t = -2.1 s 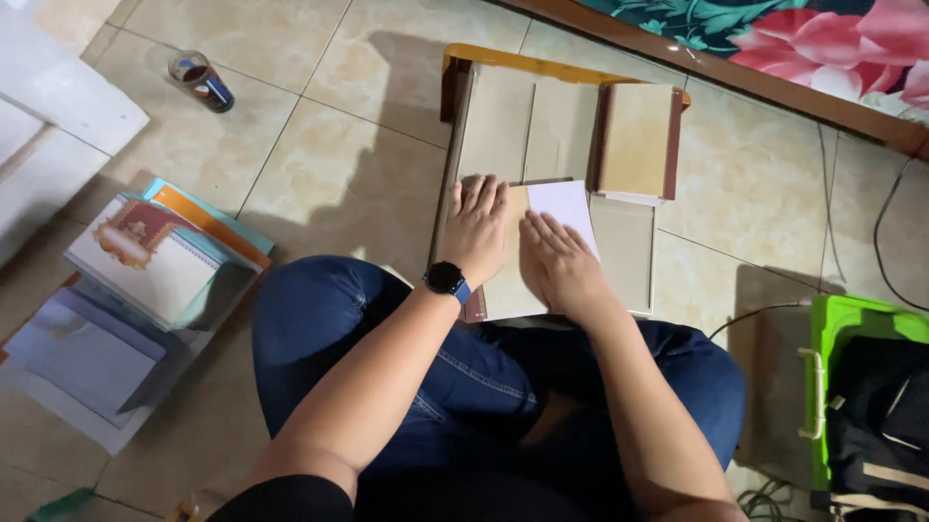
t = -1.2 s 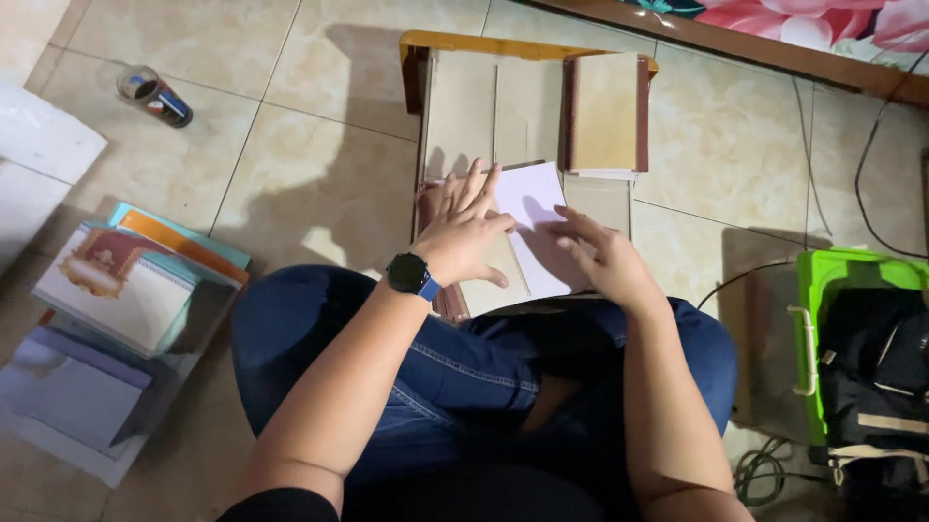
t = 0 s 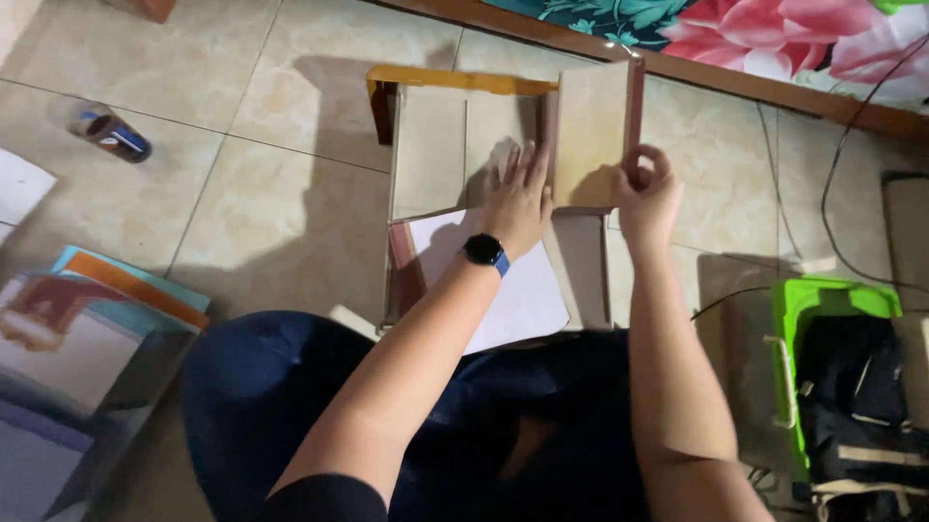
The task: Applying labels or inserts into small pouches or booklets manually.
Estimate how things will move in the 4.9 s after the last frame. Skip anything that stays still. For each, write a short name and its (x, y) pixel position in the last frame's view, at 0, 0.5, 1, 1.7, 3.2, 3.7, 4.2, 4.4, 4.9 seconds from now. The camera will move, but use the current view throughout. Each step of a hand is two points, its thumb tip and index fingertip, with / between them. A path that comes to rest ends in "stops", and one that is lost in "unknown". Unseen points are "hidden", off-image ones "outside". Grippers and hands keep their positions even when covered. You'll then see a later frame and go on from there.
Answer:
cream card with maroon border: (597, 135) (579, 148) (574, 143) stops
cream card with maroon border: (501, 287) (501, 287) (501, 287) (476, 264) (453, 266) (458, 277) (455, 274) (458, 273) (450, 287)
left hand: (545, 188)/(545, 143) (558, 210)/(544, 160) (562, 203)/(542, 163) (503, 241)/(507, 213) (441, 234)/(439, 219) (456, 248)/(449, 209) (450, 245)/(446, 208) (449, 244)/(444, 204) (481, 323)/(470, 251)
right hand: (618, 175)/(632, 152) (589, 189)/(614, 155) (573, 189)/(612, 144) (548, 266)/(550, 238) (477, 315)/(473, 284) (485, 309)/(472, 277) (471, 248)/(452, 208) (493, 299)/(475, 246) (542, 307)/(522, 259)

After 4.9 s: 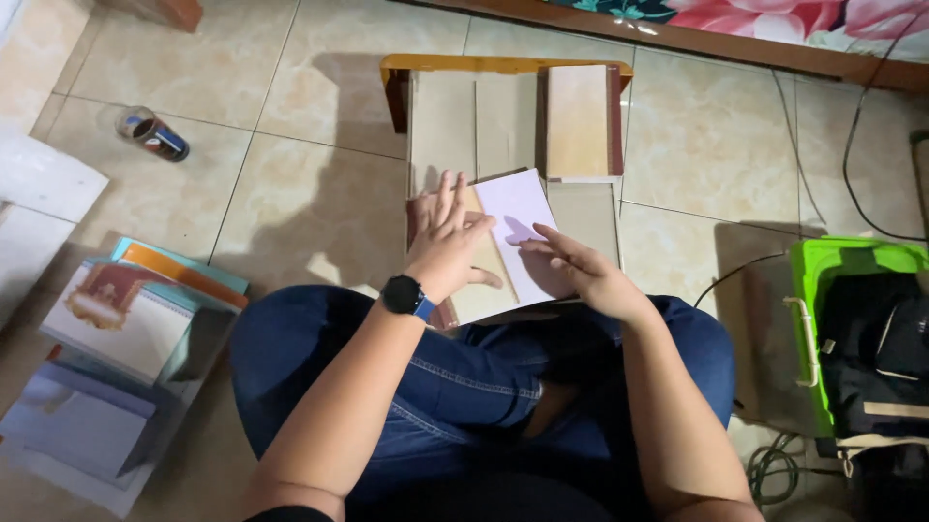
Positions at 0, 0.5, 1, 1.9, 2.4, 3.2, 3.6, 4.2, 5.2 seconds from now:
cream card with maroon border: (472, 261) (460, 296) (501, 228) (601, 116) (600, 116) (585, 118) stops
cream card with maroon border: (517, 222) (517, 222) (517, 222) (517, 222) (517, 222) (517, 222) (517, 222) (497, 238) (459, 256)
left hand: (502, 290)/(489, 224) (484, 254)/(459, 251) (460, 192)/(462, 211) (582, 186)/(567, 127) (575, 178)/(575, 135) (528, 203)/(532, 197) (516, 260)/(511, 220) (496, 240)/(494, 211) (461, 219)/(454, 183)
right hand: (558, 269)/(538, 226) (559, 268)/(536, 232) (579, 247)/(547, 218) (626, 162)/(654, 120) (615, 177)/(633, 140) (567, 243)/(578, 216) (554, 263)/(565, 226) (536, 261)/(506, 247) (506, 259)/(480, 212)

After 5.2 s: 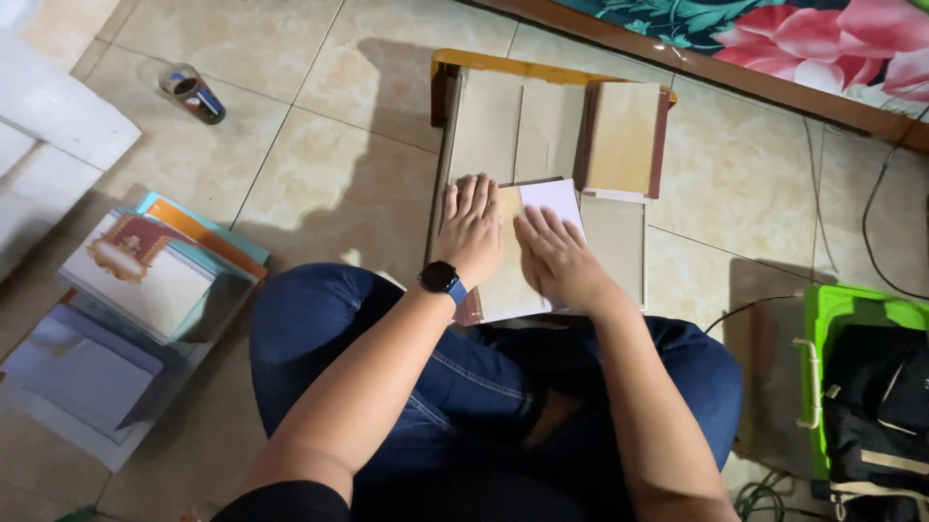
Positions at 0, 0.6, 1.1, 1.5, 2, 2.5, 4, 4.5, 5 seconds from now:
cream card with maroon border: (507, 255) (491, 268) (469, 280) (463, 267) (526, 190) (662, 109) (625, 138) stops
cream card with maroon border: (550, 202) (550, 202) (550, 202) (550, 202) (550, 202) (550, 202) (550, 202) (550, 202) (574, 236)
left hand: (497, 219)/(493, 183) (516, 295)/(508, 241) (475, 301)/(461, 215) (481, 275)/(441, 222) (498, 194)/(490, 191) (626, 144)/(618, 92) (619, 200)/(606, 148) (545, 258)/(537, 215) (531, 257)/(523, 219)
right hand: (536, 265)/(518, 215) (578, 270)/(570, 228) (580, 278)/(571, 239) (579, 277)/(569, 239) (610, 246)/(599, 212) (680, 177)/(699, 141) (636, 189)/(659, 155) (577, 253)/(593, 230) (588, 256)/(578, 233)

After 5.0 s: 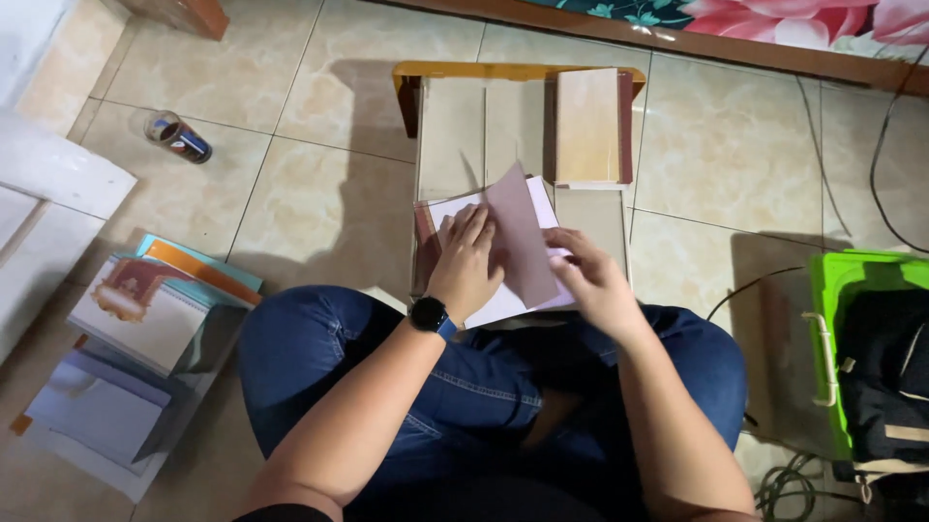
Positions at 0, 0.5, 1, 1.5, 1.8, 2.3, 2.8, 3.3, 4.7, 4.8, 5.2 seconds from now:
cream card with maroon border: (507, 246) (462, 264) (472, 262) (473, 261) (468, 264) (480, 251) (550, 165) (604, 137) (605, 121) stops
left hand: (502, 263)/(491, 225) (466, 218)/(453, 170) (461, 222)/(453, 187) (471, 235)/(464, 198) (494, 316)/(491, 235) (473, 213)/(466, 210) (525, 152)/(499, 120) (593, 190)/(568, 141) (579, 184)/(545, 126) (577, 182)/(542, 124) (562, 148)/(528, 118)
right hand: (549, 260)/(539, 236) (499, 297)/(486, 275) (486, 237)/(466, 201) (512, 301)/(496, 250) (560, 255)/(539, 232) (549, 261)/(535, 242) (593, 217)/(596, 193) (628, 172)/(630, 152) unknown

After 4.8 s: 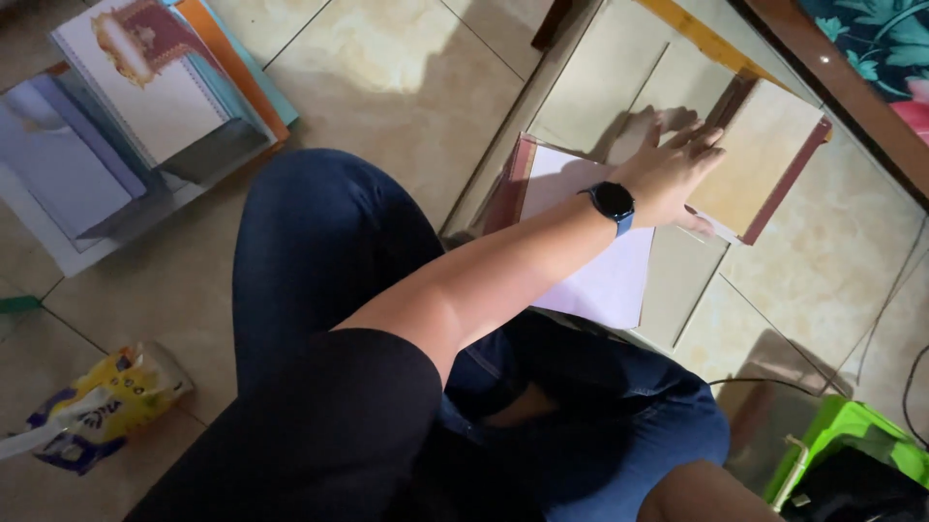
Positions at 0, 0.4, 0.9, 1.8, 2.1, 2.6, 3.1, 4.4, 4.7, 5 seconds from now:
cream card with maroon border: (586, 249) (586, 249) (586, 249) (623, 279) (618, 274) (609, 271) (623, 282) (583, 266) (582, 263) (576, 261)
left hand: (711, 232)/(718, 149) (737, 197)/(712, 137) (733, 173)/(731, 153) (606, 280)/(627, 222) (610, 282)/(627, 226) (606, 282)/(626, 228) (661, 265)/(634, 237) (599, 227)/(608, 180) (594, 220)/(605, 176) (592, 222)/(605, 174)
right hand: (871, 511)/(844, 502) outside outside/(765, 497) (691, 312)/(707, 288) (693, 314)/(723, 278) (659, 305)/(705, 274) (629, 325)/(712, 260) (606, 273)/(613, 225) (608, 249)/(622, 201) (593, 326)/(617, 271)

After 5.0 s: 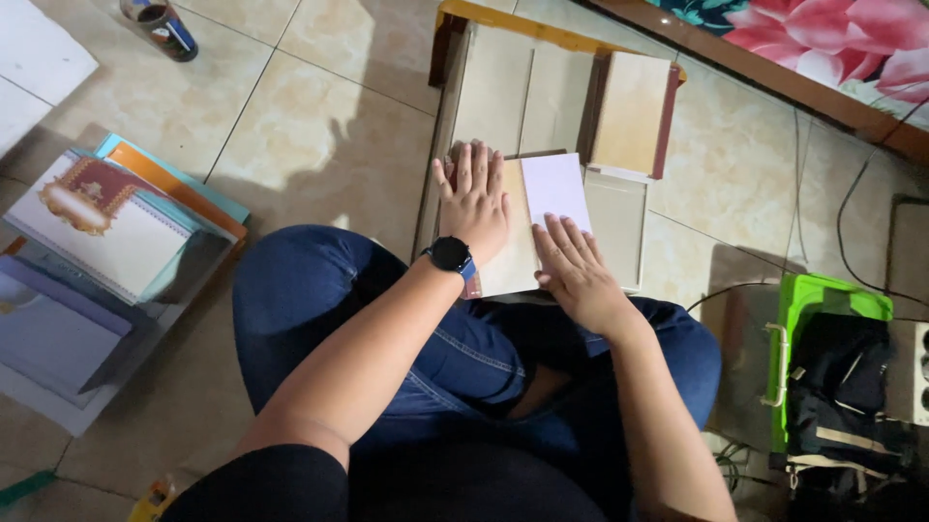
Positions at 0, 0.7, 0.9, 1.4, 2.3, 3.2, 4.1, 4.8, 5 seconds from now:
cream card with maroon border: (502, 232) (499, 258) (501, 248) (597, 145) (654, 120) (661, 116) stops
cream card with maroon border: (552, 191) (552, 191) (552, 191) (552, 191) (552, 191) (552, 191) (605, 237) (599, 227) (599, 227)
left hand: (504, 196)/(498, 154) (521, 263)/(508, 198) (509, 224)/(512, 214) (571, 144)/(558, 107) (623, 182)/(615, 141) (576, 209)/(588, 172) (556, 221)/(534, 202) (565, 211)/(530, 201) (569, 214)/(532, 202)
right hand: (538, 280)/(538, 227) (619, 225)/(606, 217) (641, 229)/(629, 217) (618, 213)/(631, 181) (670, 157)/(691, 140) (616, 223)/(622, 206) (588, 259)/(587, 232) (561, 266)/(568, 260) (557, 269)/(567, 263)

